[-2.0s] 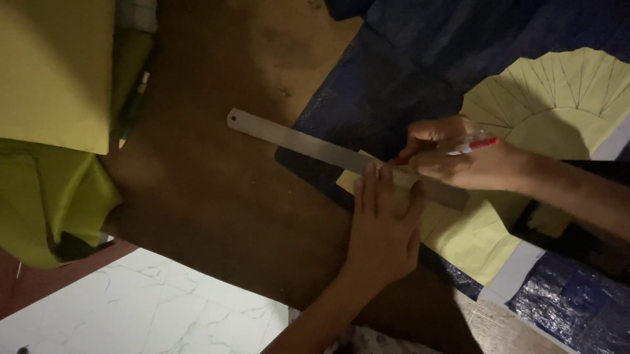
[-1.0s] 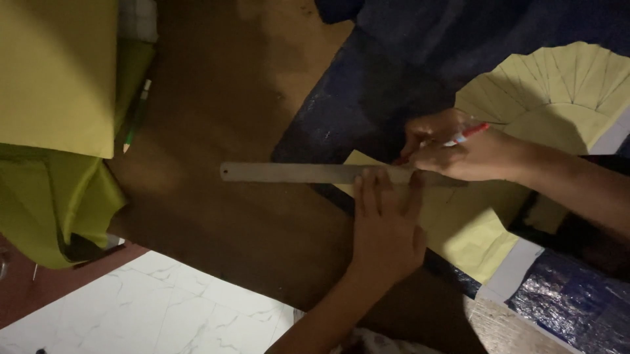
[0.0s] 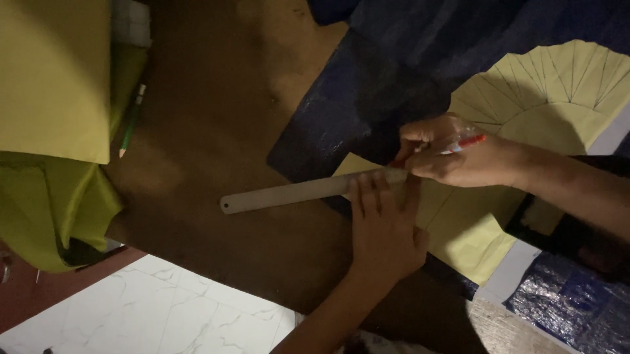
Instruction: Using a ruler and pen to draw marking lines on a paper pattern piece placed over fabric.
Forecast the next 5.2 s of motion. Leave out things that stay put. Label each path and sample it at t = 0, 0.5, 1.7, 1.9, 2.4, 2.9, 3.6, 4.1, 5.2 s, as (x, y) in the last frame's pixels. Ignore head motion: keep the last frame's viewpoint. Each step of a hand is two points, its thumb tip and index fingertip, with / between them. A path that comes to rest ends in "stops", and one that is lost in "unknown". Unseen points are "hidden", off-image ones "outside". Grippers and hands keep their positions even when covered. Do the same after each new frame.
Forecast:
steel ruler: (343, 185) (346, 183) (352, 194) (353, 195) (348, 198) (351, 198) (421, 211) (420, 183) (411, 189)
red and clear pen: (441, 150) (457, 141) (460, 144) (473, 137) (581, 136) (530, 122) (531, 114) (534, 113) (536, 77)
left hand: (415, 223)/(416, 177) (419, 230)/(422, 161) (421, 227)/(424, 158) (422, 228)/(424, 163) (373, 200)/(378, 184) (374, 191)/(374, 176) (474, 194)/(487, 185) (474, 188)/(467, 148) (481, 195)/(471, 147)
right hand: (410, 163)/(424, 170) (428, 157)/(431, 163) (429, 151)/(423, 152) (437, 148)/(438, 157) (538, 139)/(519, 132) (535, 148)/(532, 158) (514, 131)/(503, 135) (512, 128)/(508, 139) (491, 99)/(481, 117)

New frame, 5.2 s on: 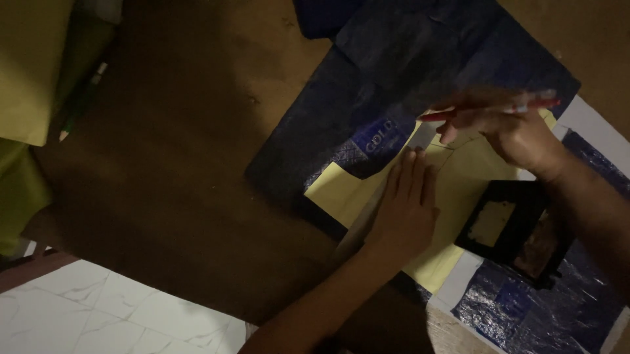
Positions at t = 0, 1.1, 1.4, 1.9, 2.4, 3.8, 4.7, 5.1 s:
steel ruler: (377, 202) (371, 206) (370, 208) (370, 205) (368, 205) (361, 207) (353, 206) (351, 206)
red and clear pen: (489, 110) (452, 123) (461, 111) (459, 116) (460, 119) (450, 122) (449, 123) (437, 136)
left hand: (437, 211)/(432, 166) (438, 212)/(431, 169) (437, 209)/(431, 166) (438, 211)/(431, 168) (432, 210)/(430, 169) (433, 213)/(429, 174) (427, 211)/(425, 175) (419, 205)/(425, 178)
right hand: (453, 125)/(444, 139) (429, 145)/(417, 148) (438, 129)/(426, 131) (438, 137)/(429, 140) (439, 138)/(429, 142) (432, 144)/(423, 150) (423, 141)/(430, 149) (410, 154)/(401, 162)

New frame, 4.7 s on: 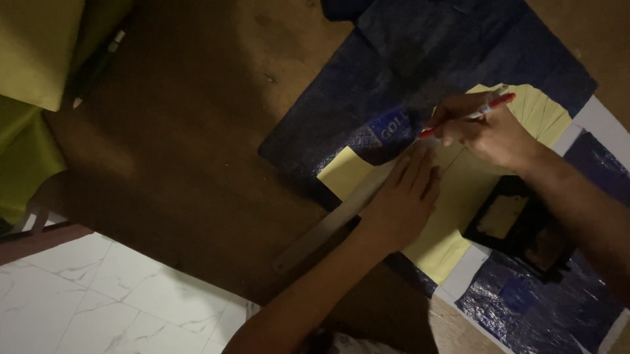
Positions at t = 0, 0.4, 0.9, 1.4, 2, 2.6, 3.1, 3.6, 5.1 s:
steel ruler: (362, 197) (361, 197) (360, 201) (362, 197) (353, 192) (350, 195) (351, 195) (348, 199) (364, 237)
red and clear pen: (467, 116) (454, 128) (471, 118) (459, 155) (460, 176) (464, 140) (455, 145) (454, 155) (447, 212)
left hand: (437, 205)/(438, 168) (429, 199)/(438, 171) (435, 202)/(438, 170) (438, 204)/(440, 171) (424, 214)/(414, 183) (423, 213)/(413, 183) (423, 213)/(414, 183) (423, 212)/(414, 183) (296, 169)/(286, 156)
right hand: (439, 133)/(446, 142) (425, 146)/(415, 154) (438, 140)/(440, 144) (446, 161)/(418, 141) (457, 176)/(425, 162) (434, 153)/(428, 160) (421, 155)/(416, 160) (407, 172)/(407, 168) (425, 212)/(417, 199)

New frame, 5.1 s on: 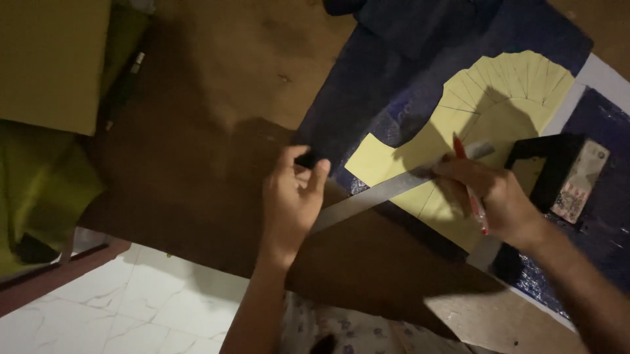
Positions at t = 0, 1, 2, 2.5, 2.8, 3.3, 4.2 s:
red and clear pen: (471, 185) hidden (472, 221) (459, 205) (412, 193) (391, 181) (395, 182)
dark blue carbon paper sheet: (372, 106) (452, 141) (469, 101) (381, 109) (379, 99) (375, 89) (390, 81)
left hand: (325, 163)/(311, 152) (464, 235)/(468, 229) (399, 211)/(417, 188) (320, 180)/(308, 161) (360, 177)/(363, 167) (346, 159)/(356, 145) (341, 143)/(359, 131)
right hand: (450, 188)/(440, 177) (449, 191)/(448, 178) (473, 194)/(464, 197) (439, 189)/(437, 177) (400, 194)/(388, 178) (384, 172)/(366, 164) (380, 186)/(368, 167)

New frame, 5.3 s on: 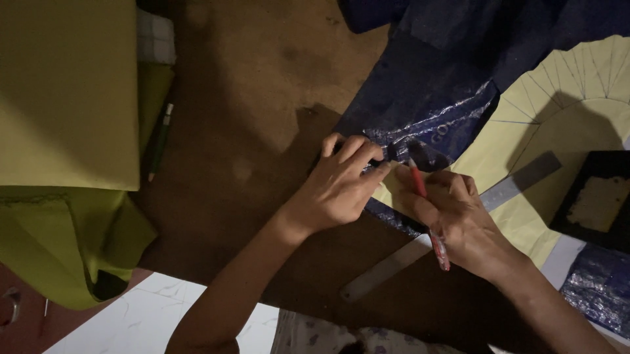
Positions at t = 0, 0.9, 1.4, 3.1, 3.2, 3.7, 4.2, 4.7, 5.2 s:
steel ruler: (455, 223) (455, 223) (455, 223) (436, 233) (454, 233) (537, 147) (537, 147) (562, 135) (565, 136)
red and clear pen: (429, 214) (423, 210) (421, 209) outside outside outside outside outside outside
dark blue carbon paper sheet: (421, 108) (410, 100) (406, 102) (397, 129) stops
left hand: (373, 178)/(388, 169) (337, 199)/(365, 190) (351, 192)/(360, 192) (418, 250)/(414, 244) (437, 249)/(437, 236) (507, 189)/(536, 150) (536, 114)/(612, 98) (577, 118)/outside (579, 120)/outside
right hand: (417, 221)/(397, 190) (418, 219)/(385, 186) (420, 205)/(379, 185) outside outside outside outside outside outside

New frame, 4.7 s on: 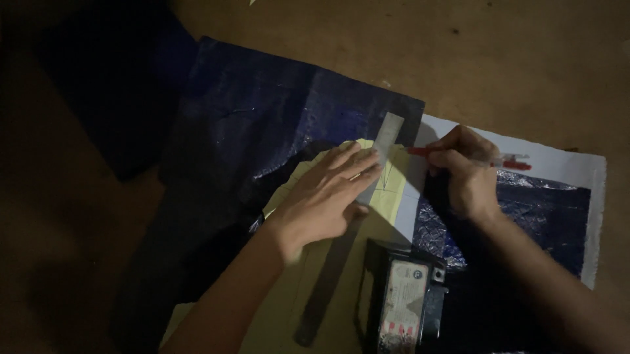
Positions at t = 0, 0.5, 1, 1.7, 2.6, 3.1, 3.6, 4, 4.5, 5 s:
steel ruler: (350, 226) (351, 227) (354, 228) (361, 227) (353, 224) (349, 188) (366, 140) (371, 131) (356, 115) (357, 117)
red and clear pen: (471, 158) (463, 160) (457, 162) (441, 172) (460, 165) (446, 160) (454, 158) (450, 157) (441, 153) (434, 150)
left hand: (356, 209)/(380, 166) (355, 213)/(381, 165) (359, 216)/(381, 164) (366, 221)/(380, 173) (328, 198)/(365, 159) (348, 178)/(346, 143) (361, 187)/(360, 149) (361, 202)/(363, 148) (366, 186)/(362, 142) (376, 191)/(364, 145)
right hand: (429, 161)/(432, 151) (423, 158)/(421, 146) (423, 162)/(420, 144) (405, 179)/(399, 164) (420, 159)/(415, 146) (400, 155)/(397, 143) (401, 155)/(397, 139) (402, 155)/(396, 137) (400, 154)/(391, 139) (393, 152)/(386, 140)

